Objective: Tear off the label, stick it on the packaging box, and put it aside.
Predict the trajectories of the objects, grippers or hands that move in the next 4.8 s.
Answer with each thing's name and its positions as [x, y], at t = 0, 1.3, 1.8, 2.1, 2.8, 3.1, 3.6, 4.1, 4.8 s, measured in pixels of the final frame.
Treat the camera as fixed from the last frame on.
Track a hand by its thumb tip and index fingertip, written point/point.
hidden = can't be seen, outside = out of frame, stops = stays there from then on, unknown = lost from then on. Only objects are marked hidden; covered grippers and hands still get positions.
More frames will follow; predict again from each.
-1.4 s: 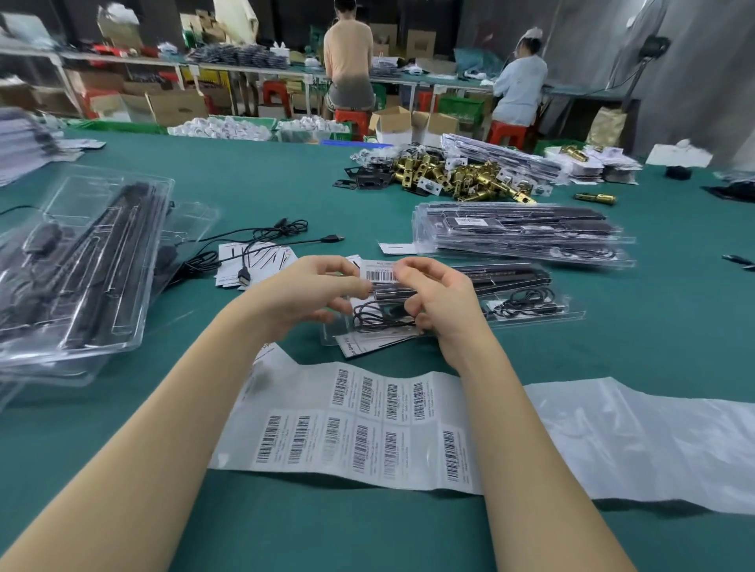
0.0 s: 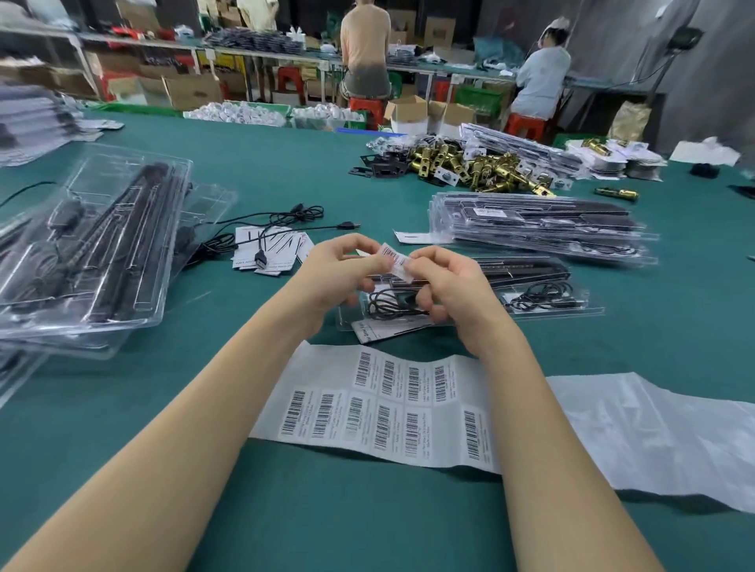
white barcode label: [395, 262] [392, 297] [391, 301] [398, 300] [407, 266] [391, 264] [406, 234] [490, 186] [496, 200]
clear plastic blister package: [478, 289] [478, 289] [478, 289] [481, 287] [480, 265] [475, 265] [506, 221] [575, 184] [560, 204]
left hand: [392, 260]/[384, 259] [387, 299]/[386, 294] [382, 304]/[382, 305] [362, 281]/[349, 277] [389, 256]/[358, 242] [378, 263]/[365, 246] [391, 244]/[389, 234] [478, 193]/[474, 197] [474, 193]/[437, 199]
right hand: [402, 261]/[405, 264] [400, 285]/[403, 289] [402, 279]/[420, 288] [388, 281]/[421, 286] [446, 253]/[445, 270] [412, 251]/[407, 305] [431, 243]/[435, 253] [495, 237]/[473, 250] [486, 247]/[470, 253]

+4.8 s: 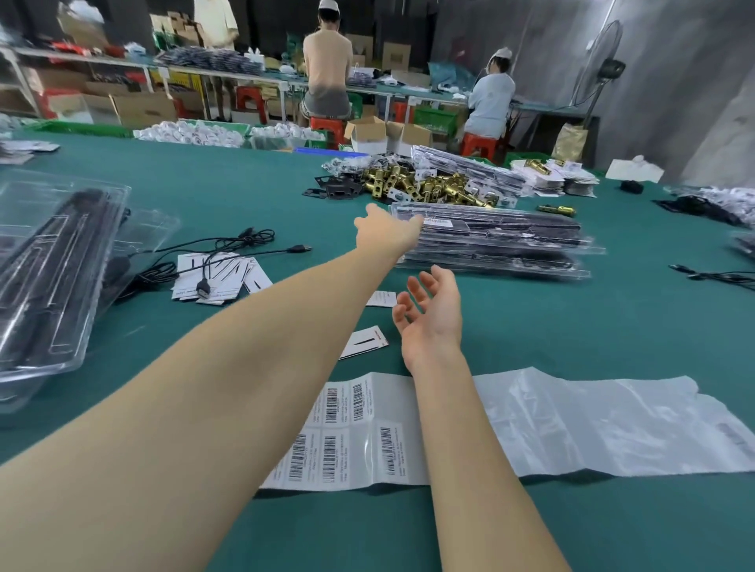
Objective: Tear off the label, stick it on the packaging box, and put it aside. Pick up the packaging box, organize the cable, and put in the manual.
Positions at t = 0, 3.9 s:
clear plastic blister package: [47, 277] [257, 124]
left hand: [418, 214]/[384, 221] [323, 301]/[318, 301]
right hand: [427, 268]/[413, 274] [292, 191]/[274, 188]

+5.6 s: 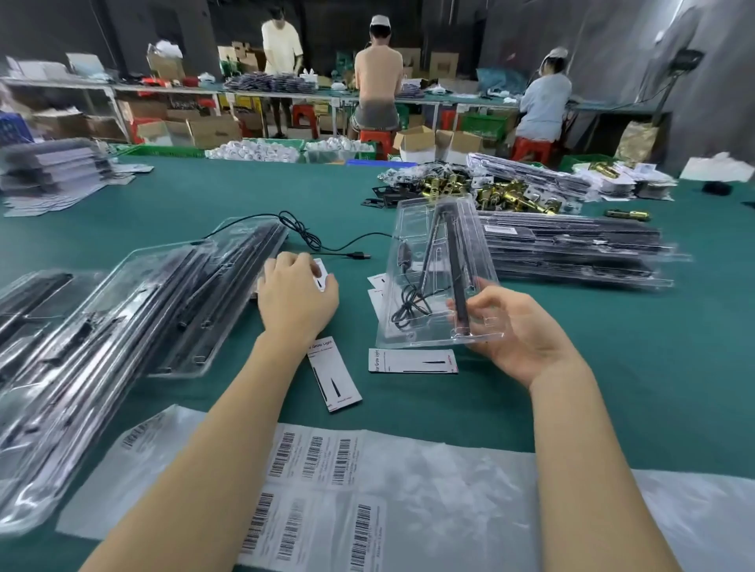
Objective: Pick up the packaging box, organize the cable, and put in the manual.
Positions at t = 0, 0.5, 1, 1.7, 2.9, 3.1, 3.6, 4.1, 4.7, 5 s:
clear plastic blister package: [439, 274] [441, 282] [458, 281] [464, 328] [454, 305] [492, 309] [526, 316] stops
black bundled USB cable: [297, 228] [297, 228] [297, 228] [297, 228] [297, 228] [297, 228] [356, 280] [397, 267] [356, 303] [351, 294]
left hand: [329, 272]/[316, 272] [414, 289]/[403, 280] [467, 299]/[459, 296] [411, 297]/[415, 296] [431, 298]/[437, 302] [448, 292]/[440, 329] [349, 282]/[356, 281] [398, 269]/[412, 267] [344, 281]/[336, 285] [337, 279]/[336, 281]
right hand: [462, 305]/[461, 277] [502, 314]/[486, 285] [467, 282]/[453, 285] [476, 291]/[468, 298] [411, 331]/[422, 300] [491, 330]/[476, 314] [469, 308]/[473, 292] [404, 278]/[397, 273] [389, 291]/[397, 324] [365, 280]/[366, 272]

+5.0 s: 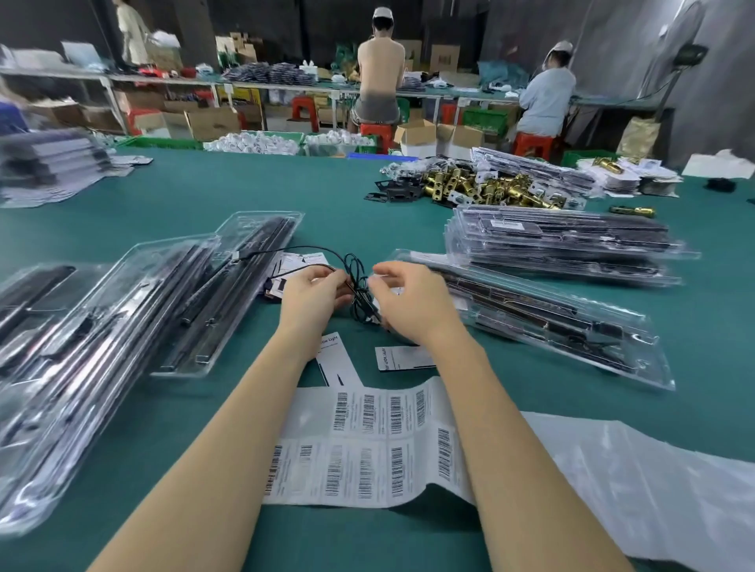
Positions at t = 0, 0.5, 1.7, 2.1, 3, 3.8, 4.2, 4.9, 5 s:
black bundled USB cable: [360, 290] [386, 260] [449, 283] [438, 274] [425, 245] [385, 237] [378, 237] [428, 260] [426, 261]
black USB cable: hidden [301, 259] [316, 276] stops
left hand: [342, 274]/[341, 276] [316, 272]/[330, 273] [433, 294]/[432, 275] [423, 297]/[420, 278] [419, 247]/[423, 241] [385, 245]/[393, 229] [379, 235]/[382, 228] [430, 269]/[436, 250] [431, 270]/[437, 252]
right hand: [371, 276]/[372, 268] [392, 252]/[386, 254] [436, 273]/[417, 241] [430, 236]/[426, 232] [430, 246]/[426, 233] [406, 286]/[402, 274] [432, 246]/[434, 236] [432, 249]/[426, 230] [433, 245]/[434, 230]

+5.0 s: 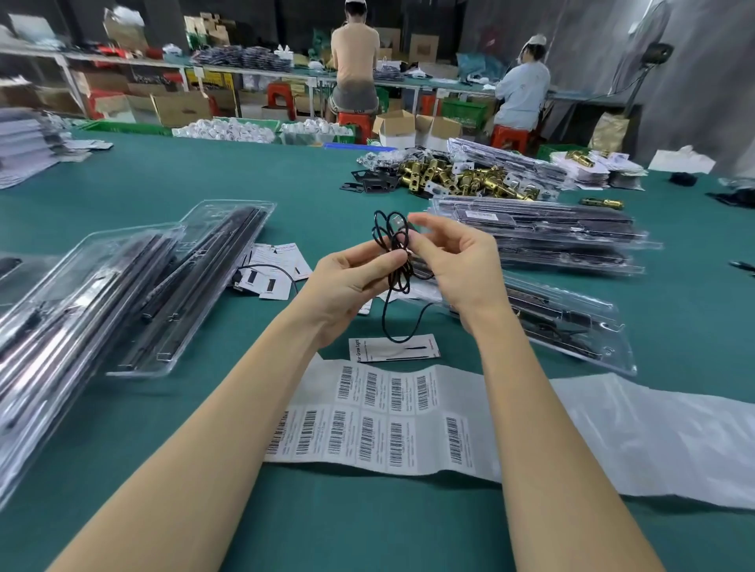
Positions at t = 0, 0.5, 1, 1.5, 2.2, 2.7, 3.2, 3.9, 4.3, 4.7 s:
black bundled USB cable: [394, 250] [385, 243] [382, 239] [387, 236] [413, 240] [409, 258] [415, 252] [395, 296] [390, 313] [380, 273]
left hand: [403, 260]/[410, 242] [392, 248]/[394, 230] [391, 242]/[383, 230] [391, 233]/[375, 242] [397, 275]/[406, 202] [400, 264]/[406, 242] [411, 254]/[418, 251] [376, 296]/[397, 298] [379, 309]/[390, 307] [370, 273]/[379, 269]
right hand: [406, 235]/[407, 220] [401, 239]/[402, 237] [403, 254]/[389, 243] [390, 267]/[393, 231] [421, 257]/[410, 249] [417, 267]/[409, 257] [424, 263]/[429, 251] [396, 311]/[397, 291] [381, 295]/[385, 293] [398, 269]/[383, 263]

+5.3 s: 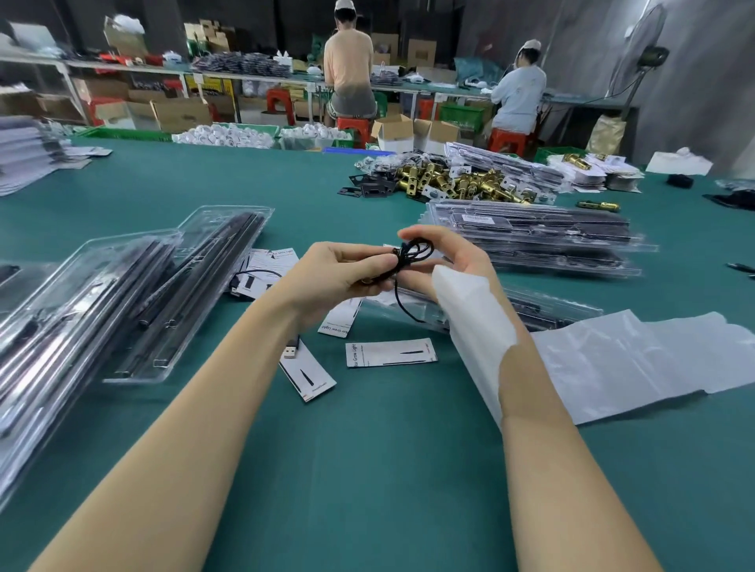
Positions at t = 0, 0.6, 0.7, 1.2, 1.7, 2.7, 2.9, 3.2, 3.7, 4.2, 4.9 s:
black bundled USB cable: [401, 258] [387, 284] [391, 285] [400, 289] [406, 290] [409, 295] [412, 306] [410, 309] [409, 309] [395, 308] [388, 310]
black USB cable: [267, 271] [267, 271] [267, 271] [267, 271] [267, 271] [267, 271] [267, 271] [296, 314] [314, 329] [271, 278] [271, 278]
left hand: [394, 265]/[399, 259] [386, 271]/[380, 273] [387, 276]/[386, 279] [391, 279]/[384, 277] [396, 257]/[405, 292] [400, 294]/[403, 299] [399, 291]/[395, 287] [317, 281]/[316, 276] [342, 296]/[339, 286] [361, 289]/[357, 311] [377, 283]/[378, 294]
right hand: [394, 281]/[399, 240] [383, 306]/[385, 276] [386, 297]/[387, 275] [410, 302]/[404, 269] [411, 291]/[412, 283] [416, 300]/[408, 291] [401, 321]/[402, 285] [408, 320]/[416, 292] [409, 320]/[415, 289] [402, 319]/[400, 306] [406, 316]/[403, 320]

